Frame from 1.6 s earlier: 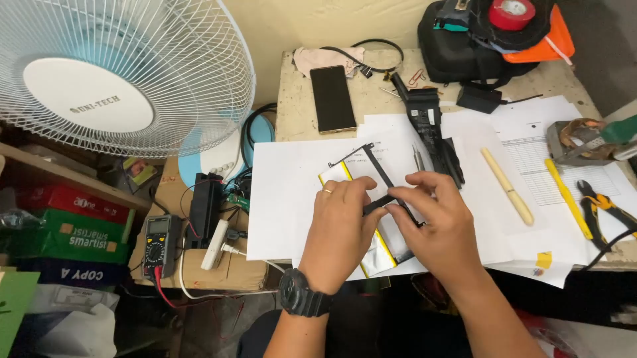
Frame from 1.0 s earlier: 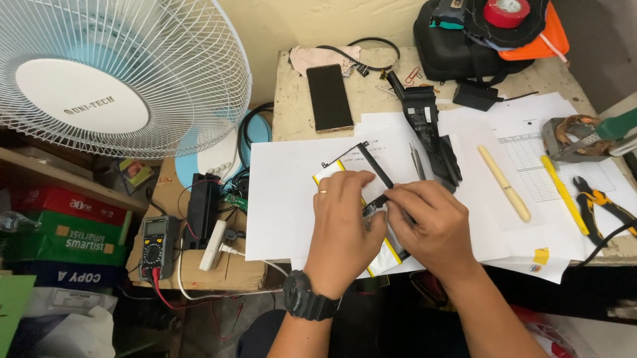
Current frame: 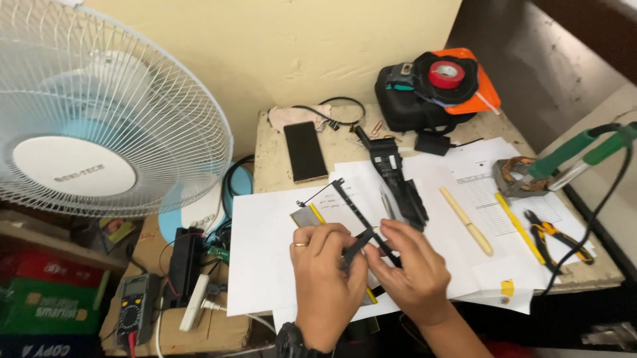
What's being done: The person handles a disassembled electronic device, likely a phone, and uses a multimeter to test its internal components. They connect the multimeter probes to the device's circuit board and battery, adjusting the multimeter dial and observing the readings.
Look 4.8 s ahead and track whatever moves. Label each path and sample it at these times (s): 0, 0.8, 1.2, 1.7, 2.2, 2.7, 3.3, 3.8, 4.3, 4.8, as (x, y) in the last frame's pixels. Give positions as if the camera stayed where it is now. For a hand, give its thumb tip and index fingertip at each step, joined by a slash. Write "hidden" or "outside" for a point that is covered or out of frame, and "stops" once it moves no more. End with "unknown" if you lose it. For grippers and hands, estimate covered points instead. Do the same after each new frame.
silver battery pack with yellow edges: (333, 253) (329, 261) (330, 266) (329, 277) (328, 279) (320, 284) (311, 292) (270, 249) (319, 241) (320, 247)
black plastic battery frame: (358, 244) (349, 245) (356, 242) (352, 249) (351, 249) (345, 248) (355, 236) (342, 249) stops
left hand: (357, 250)/(355, 250) (348, 248)/(354, 238) (348, 246)/(349, 247) (348, 255)/(344, 266) (350, 257)/(346, 271) (331, 265)/(331, 263) (309, 273)/(311, 280) (227, 235)/(236, 237) (282, 232)/(297, 214) (322, 276)/(312, 226)
right hand: (369, 241)/(382, 227) (360, 241)/(370, 231) (362, 241)/(372, 229) (359, 246)/(365, 236) (362, 246)/(364, 238) (354, 248)/(356, 237) (369, 232)/(365, 222) (365, 230)/(359, 220) (322, 268)/(317, 220) (321, 274)/(318, 228)

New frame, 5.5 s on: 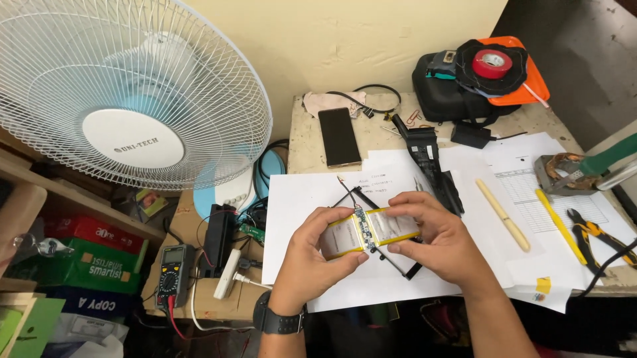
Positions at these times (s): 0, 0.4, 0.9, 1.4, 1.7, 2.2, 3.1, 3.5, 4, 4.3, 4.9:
silver battery pack with yellow edges: (366, 231) (370, 231) (381, 240) (384, 228) (381, 228) stops
left hand: (363, 255)/(355, 213) (369, 260)/(357, 215) (379, 256)/(381, 250) (361, 246)/(363, 233) (357, 245)/(359, 231) stops
right hand: (390, 248)/(384, 215) (398, 247)/(392, 207) (415, 222)/(414, 200) (422, 213)/(429, 184) (418, 213)/(428, 183) (416, 213)/(424, 188) stops

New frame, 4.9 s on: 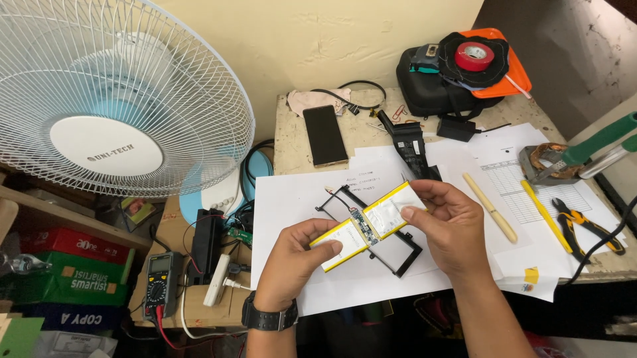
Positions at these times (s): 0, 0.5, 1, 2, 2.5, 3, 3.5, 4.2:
silver battery pack with yellow edges: (365, 227) (366, 227) (364, 226) (366, 229) (365, 231) (329, 244) (312, 244) (326, 233)
black plastic battery frame: (369, 232) (369, 232) (369, 232) (369, 232) (369, 232) (369, 232) (369, 232) (360, 214)
left hand: (341, 245)/(345, 229) (341, 245)/(345, 229) (339, 242)/(343, 227) (340, 242)/(344, 227) (341, 245)/(346, 228) (299, 245)/(311, 236) (283, 246)/(296, 238) (300, 234)/(309, 224)
right hand: (403, 211)/(411, 187) (403, 213)/(412, 188) (403, 212)/(413, 187) (383, 229)/(383, 197) (383, 226)/(378, 200) (375, 234)/(358, 212) (354, 252)/(344, 216) (362, 243)/(358, 206)

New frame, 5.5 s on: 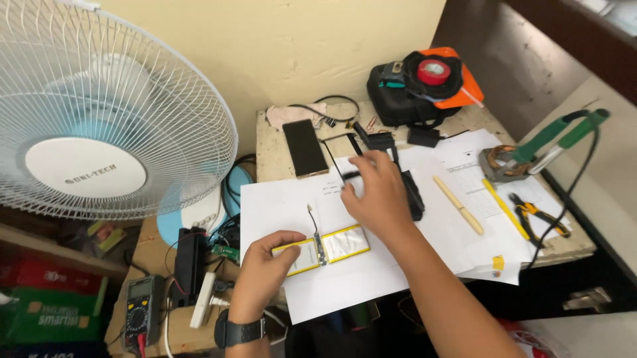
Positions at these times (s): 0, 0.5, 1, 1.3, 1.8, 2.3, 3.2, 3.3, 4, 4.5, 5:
silver battery pack with yellow edges: (320, 250) (318, 248) (321, 252) (315, 253) (323, 256) (342, 249) (337, 253) (338, 253) (319, 276) (270, 306) (270, 306)
left hand: (294, 249)/(308, 241) (295, 248)/(294, 232) (292, 243)/(294, 232) (289, 250)/(292, 234) (300, 271)/(304, 240) (318, 268)/(320, 235) (323, 254)/(339, 254) (323, 254)/(337, 254) (314, 254)/(318, 232) (168, 321)/(131, 314) (161, 331)/(118, 316)
right hand: (349, 185)/(352, 160) (337, 345)/outside outside (361, 261)/(346, 241) (356, 256)/(342, 233) (377, 251)/(362, 237) (375, 253)/(351, 254) (376, 253)/(351, 255) (348, 253)/(340, 250) (268, 333)/(262, 343) (208, 353)/outside

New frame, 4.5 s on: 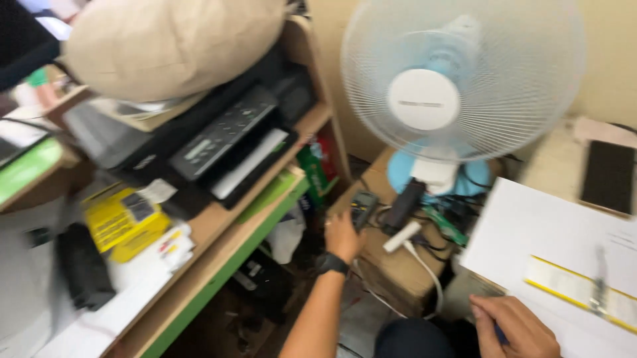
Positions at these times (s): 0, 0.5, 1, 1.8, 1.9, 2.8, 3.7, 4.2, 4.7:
gray digital multimeter: (360, 211) (356, 214) (366, 259) (447, 235) (443, 234) (381, 249) (392, 242) (385, 244) (396, 243)
left hand: (365, 231)/(349, 210) (360, 234)/(345, 205) (391, 282)/(356, 259) (413, 252)/(424, 224) (405, 231)/(426, 221) (362, 250)/(374, 230) (375, 248)/(391, 236) (357, 240)/(398, 233) (372, 249)/(398, 243)
right hand: (479, 298)/(469, 300) (409, 272)/(399, 275) (396, 290)/(398, 259) (448, 255)/(460, 233) (448, 256)/(451, 239) (395, 263)/(398, 254) (405, 255)/(403, 250) (422, 248)/(413, 239) (404, 255)/(405, 249)

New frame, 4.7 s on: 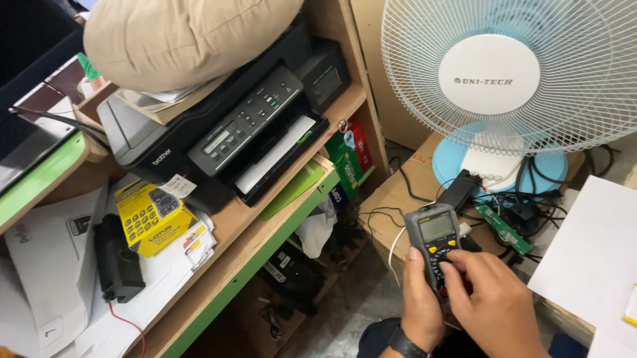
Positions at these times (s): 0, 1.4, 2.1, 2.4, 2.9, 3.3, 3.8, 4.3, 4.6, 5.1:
left hand: (410, 252)/(442, 247) (407, 260)/(427, 247) (398, 248)/(423, 236) (402, 244)/(429, 231) (397, 244)/(423, 233) (397, 245)/(425, 233) (397, 244)/(423, 232) (397, 245)/(427, 232) (399, 245)/(429, 237) (403, 249)/(429, 237)
right hand: (449, 264)/(451, 257) (447, 265)/(449, 269) (448, 274)/(444, 253) (450, 274)/(445, 258) (453, 271)/(444, 260) (451, 272)/(442, 261) (446, 276)/(439, 263) (446, 280)/(439, 260) (445, 279)/(436, 260) (448, 287)/(454, 260)

